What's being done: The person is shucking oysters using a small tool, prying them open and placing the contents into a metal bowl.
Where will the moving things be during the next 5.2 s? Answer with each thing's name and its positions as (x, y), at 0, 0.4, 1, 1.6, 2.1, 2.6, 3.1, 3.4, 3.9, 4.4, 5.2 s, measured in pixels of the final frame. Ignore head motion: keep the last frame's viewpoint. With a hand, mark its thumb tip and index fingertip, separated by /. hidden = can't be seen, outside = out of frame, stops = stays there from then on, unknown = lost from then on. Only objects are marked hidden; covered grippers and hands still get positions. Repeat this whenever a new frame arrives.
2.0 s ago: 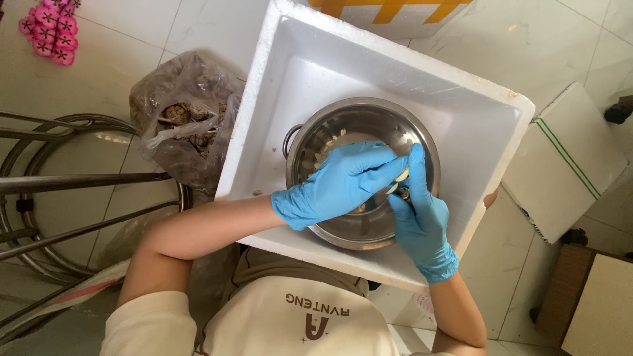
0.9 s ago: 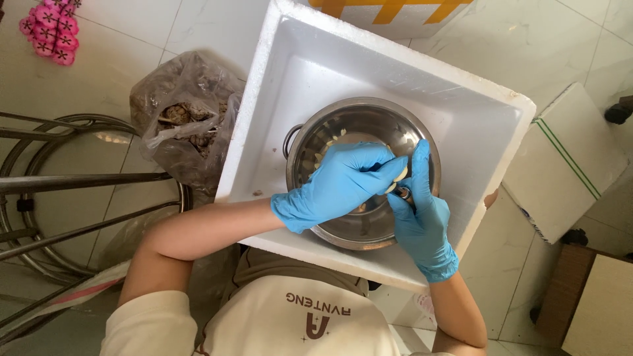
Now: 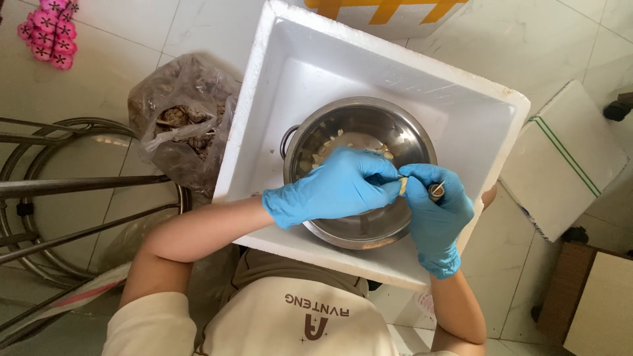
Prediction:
small dark-handled knife: (436, 191) (423, 191) (413, 197) (412, 198) (412, 199) (412, 198) (411, 198) (412, 198) (412, 199) (413, 191) (405, 182)
pale peeled garlic clove: (403, 185) (400, 173) (409, 181) (410, 181) (410, 182) (410, 184) (409, 185) (408, 187) (406, 188) (408, 174) (403, 171)
left hand: (396, 188)/(401, 186) (391, 182)/(397, 181) (401, 182)/(404, 181) (401, 187)/(403, 178) (401, 189)/(405, 178) (401, 186)/(404, 175) (402, 186)/(405, 174) (403, 186)/(406, 174) (402, 185)/(406, 172) (408, 188)/(411, 168) (396, 178)/(406, 168)
right hand: (405, 167)/(413, 167) (410, 185)/(410, 159) (404, 202)/(412, 160) (415, 199)/(421, 157) (413, 206)/(419, 161) (413, 206)/(418, 161) (407, 200)/(410, 165) (411, 201)/(408, 172) (411, 203)/(405, 173) (409, 192)/(405, 161) (398, 186)/(403, 151)

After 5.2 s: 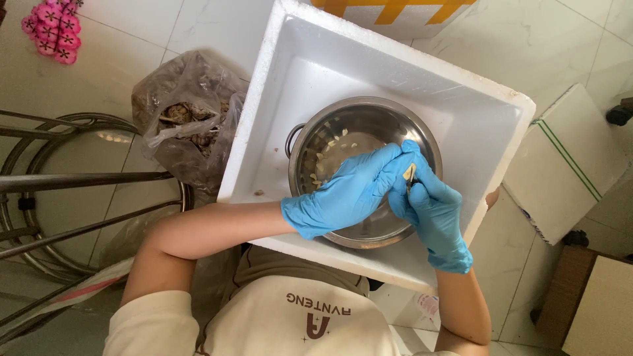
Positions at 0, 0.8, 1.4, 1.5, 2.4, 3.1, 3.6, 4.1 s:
left hand: (402, 179)/(411, 169) (410, 184)/(419, 169) (406, 172)/(412, 170) (410, 161)/(408, 170) (410, 159)/(406, 174) (409, 157)/(405, 178) (408, 159)/(404, 182) (402, 165)/(399, 180)
right hand: (404, 187)/(408, 152) (407, 176)/(409, 153) (421, 173)/(411, 142) (418, 180)/(416, 147) (404, 193)/(414, 160) (406, 196)/(422, 164) (406, 196)/(417, 166) (402, 192)/(413, 164)

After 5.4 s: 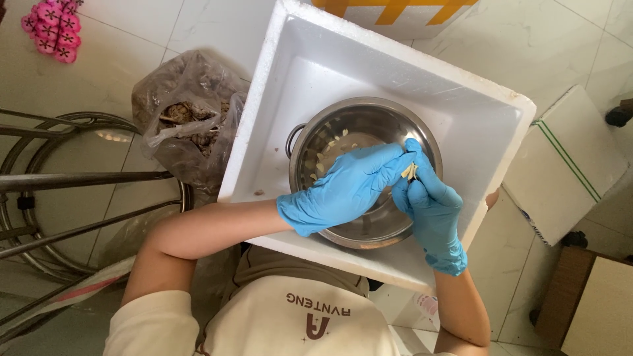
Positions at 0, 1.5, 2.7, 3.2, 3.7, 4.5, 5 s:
pale peeled garlic clove: (408, 171) (408, 171) (409, 175) (407, 172) (401, 156) (403, 159) (408, 170)
left hand: (401, 164)/(386, 183) (401, 167)/(404, 171) (407, 169)/(423, 164) (399, 170)/(408, 173) (400, 154)/(397, 175) (404, 149)/(406, 167) (410, 166)/(412, 179)
right hand: (410, 184)/(417, 156) (402, 183)/(418, 153) (427, 181)/(434, 149) (428, 176)/(429, 143) (419, 181)/(433, 150) (402, 188)/(424, 153) (395, 190)/(418, 161)

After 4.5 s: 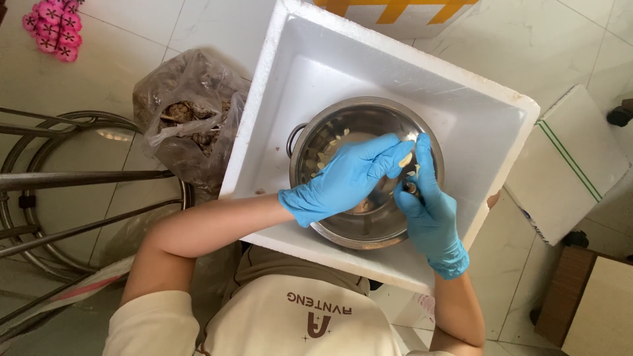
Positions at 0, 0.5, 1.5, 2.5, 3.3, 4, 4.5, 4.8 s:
pale peeled garlic clove: (405, 159) (410, 171) (407, 168) (408, 168) (406, 167) (411, 176) (406, 169) (406, 169)
left hand: (407, 150)/(408, 167) (412, 166)/(415, 179) (405, 160)/(402, 176) (397, 168)/(402, 176) (407, 166)/(402, 181) (406, 173)/(399, 187) (406, 164)/(401, 182) (408, 166)/(404, 180)
right hand: (403, 188)/(426, 153) (397, 190)/(420, 161) (399, 192)/(421, 160) (399, 189)/(411, 162) (398, 190)/(420, 157) (409, 182)/(424, 142) (401, 188)/(423, 156) (399, 188)/(420, 156)

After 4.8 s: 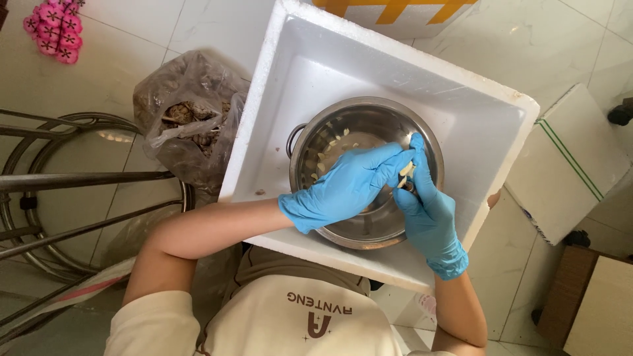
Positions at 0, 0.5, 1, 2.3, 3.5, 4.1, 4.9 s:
left hand: (406, 165)/(403, 180) (395, 176)/(409, 172) (406, 177)/(402, 190) (402, 164)/(398, 183) (409, 172)/(401, 190) (404, 164)/(401, 182) (402, 166)/(403, 180)

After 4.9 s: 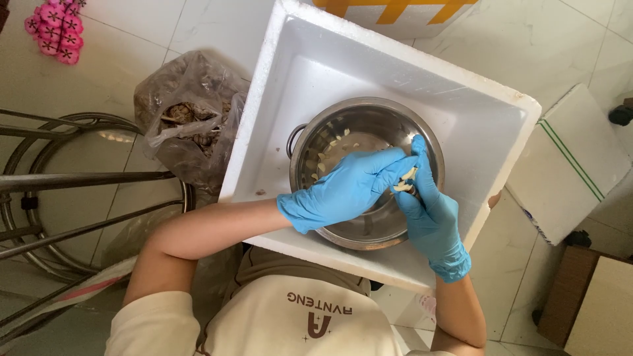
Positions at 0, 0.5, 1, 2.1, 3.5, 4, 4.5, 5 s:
left hand: (403, 167)/(403, 181) (402, 169)/(399, 184) (401, 178)/(404, 183) (406, 176)/(399, 193) (404, 170)/(404, 180) (404, 172)/(396, 189) (408, 173)/(387, 191) (403, 176)/(394, 191)

